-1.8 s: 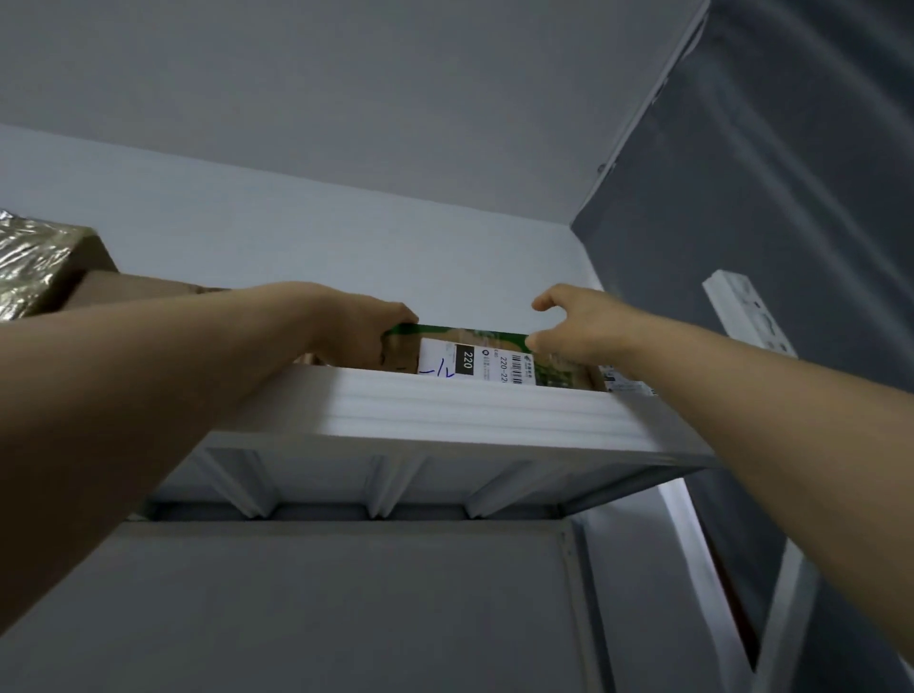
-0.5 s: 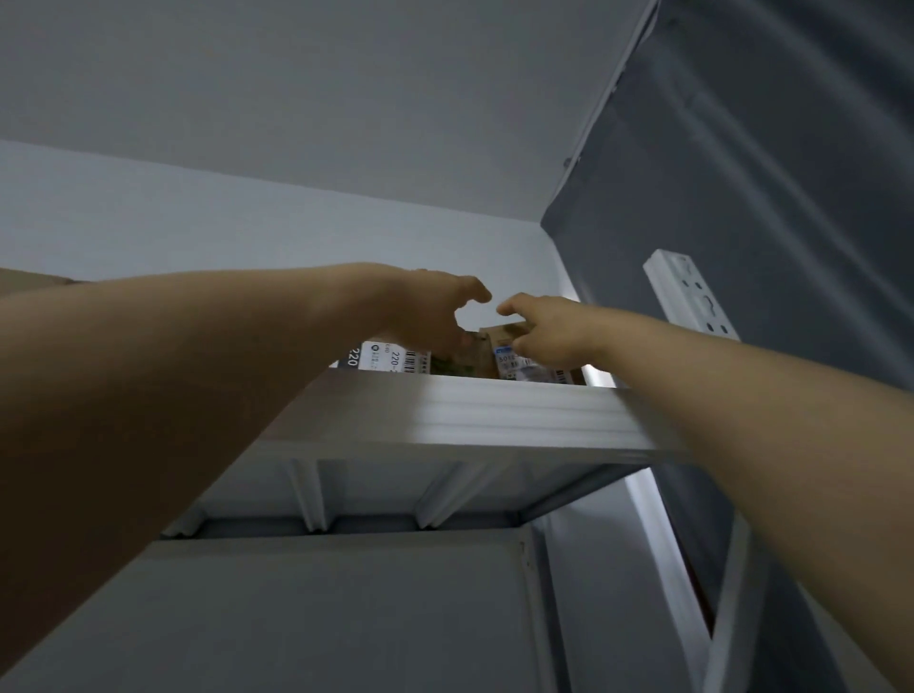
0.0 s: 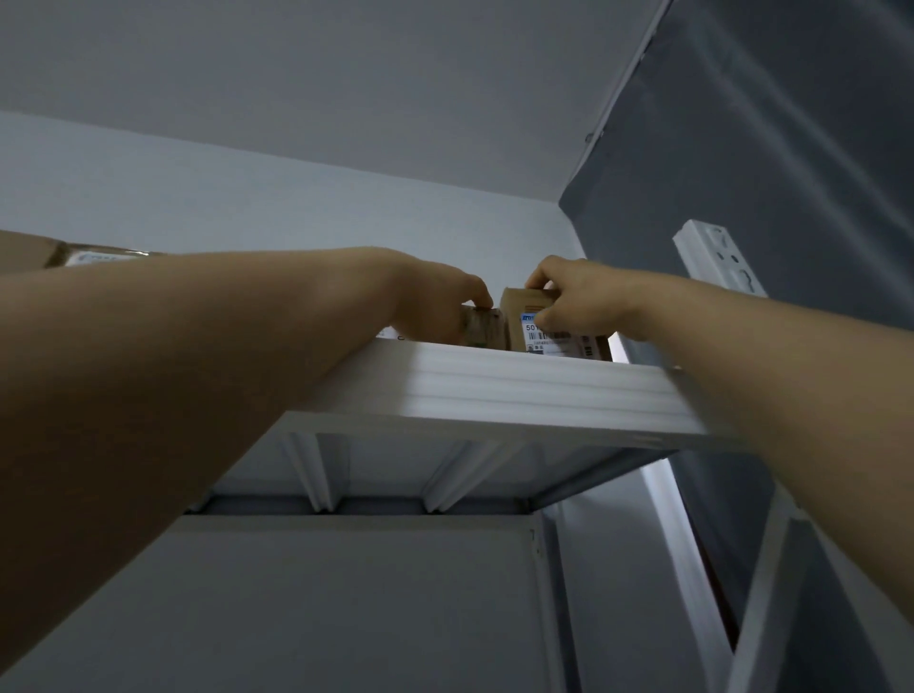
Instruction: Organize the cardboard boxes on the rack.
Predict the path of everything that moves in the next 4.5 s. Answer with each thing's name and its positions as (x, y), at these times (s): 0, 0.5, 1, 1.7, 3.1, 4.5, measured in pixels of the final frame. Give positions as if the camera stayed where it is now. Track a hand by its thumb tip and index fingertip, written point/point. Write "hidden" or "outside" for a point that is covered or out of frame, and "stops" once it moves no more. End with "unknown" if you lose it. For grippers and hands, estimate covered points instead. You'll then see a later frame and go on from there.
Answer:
small cardboard box with blue-marked white label: (554, 327) (543, 326) (516, 330) hidden hidden hidden
left hand: (466, 338)/(487, 299) (465, 331)/(476, 281) (335, 221)/(365, 229) unknown
right hand: (539, 321)/(530, 296) (510, 312)/(511, 288) (454, 241)/(444, 253) unknown

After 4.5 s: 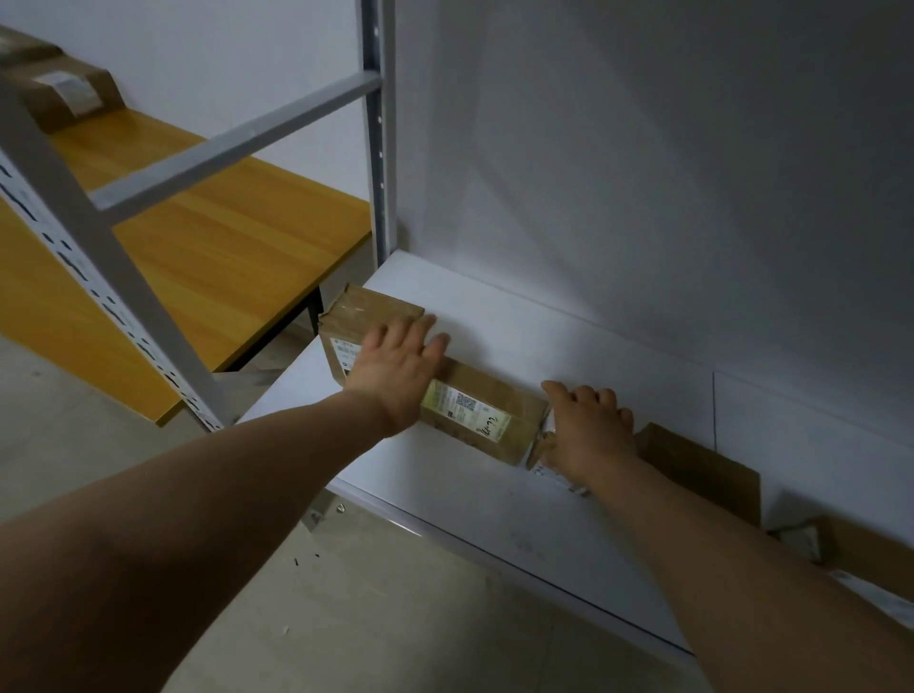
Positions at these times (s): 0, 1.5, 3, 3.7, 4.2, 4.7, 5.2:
wide brown cardboard box: (700, 479) (695, 490) (649, 483) (641, 483) stops
long brown box with white label: (857, 564) (878, 573) (785, 546) (810, 565) stops
left hand: (422, 399)/(444, 328) (715, 537)/(759, 474) (671, 541)/(725, 476) (835, 581)/(887, 508) outside outside outside
right hand: (541, 451)/(547, 379) (885, 622)/(874, 539) (777, 546)/(771, 501) outside outside outside outside

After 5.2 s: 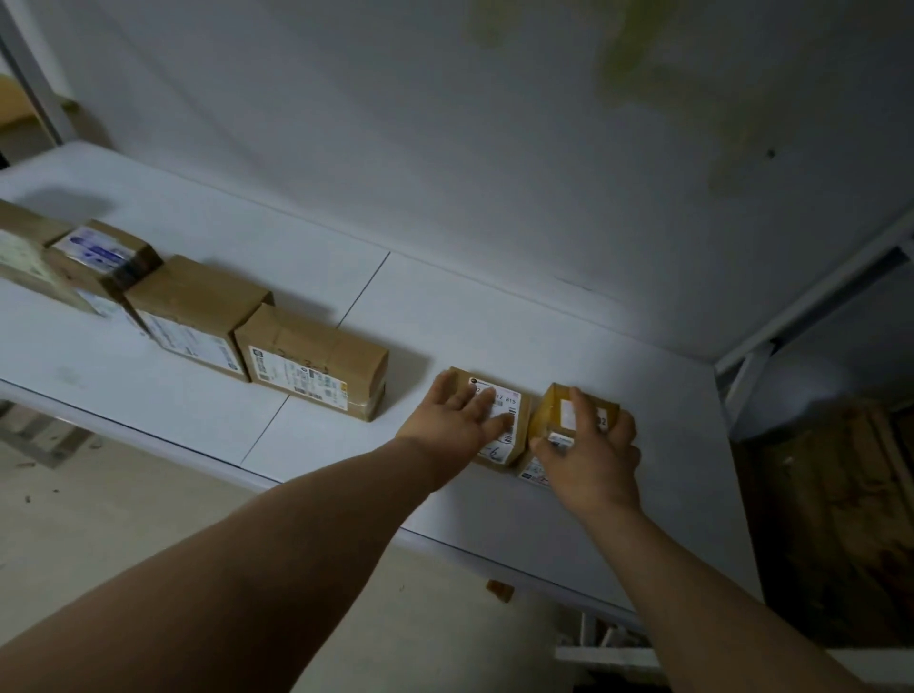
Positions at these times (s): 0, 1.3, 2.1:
small brown box with white top label: (486, 417) (433, 404) (415, 405)
small yellow cardboard box: (571, 429) (514, 414) (513, 405)
left hand: (452, 446)/(507, 403) (392, 435)/(450, 383) (347, 416)/(401, 353)
right hand: (539, 438)/(575, 388) (473, 412)/(520, 376) (433, 423)/(462, 380)

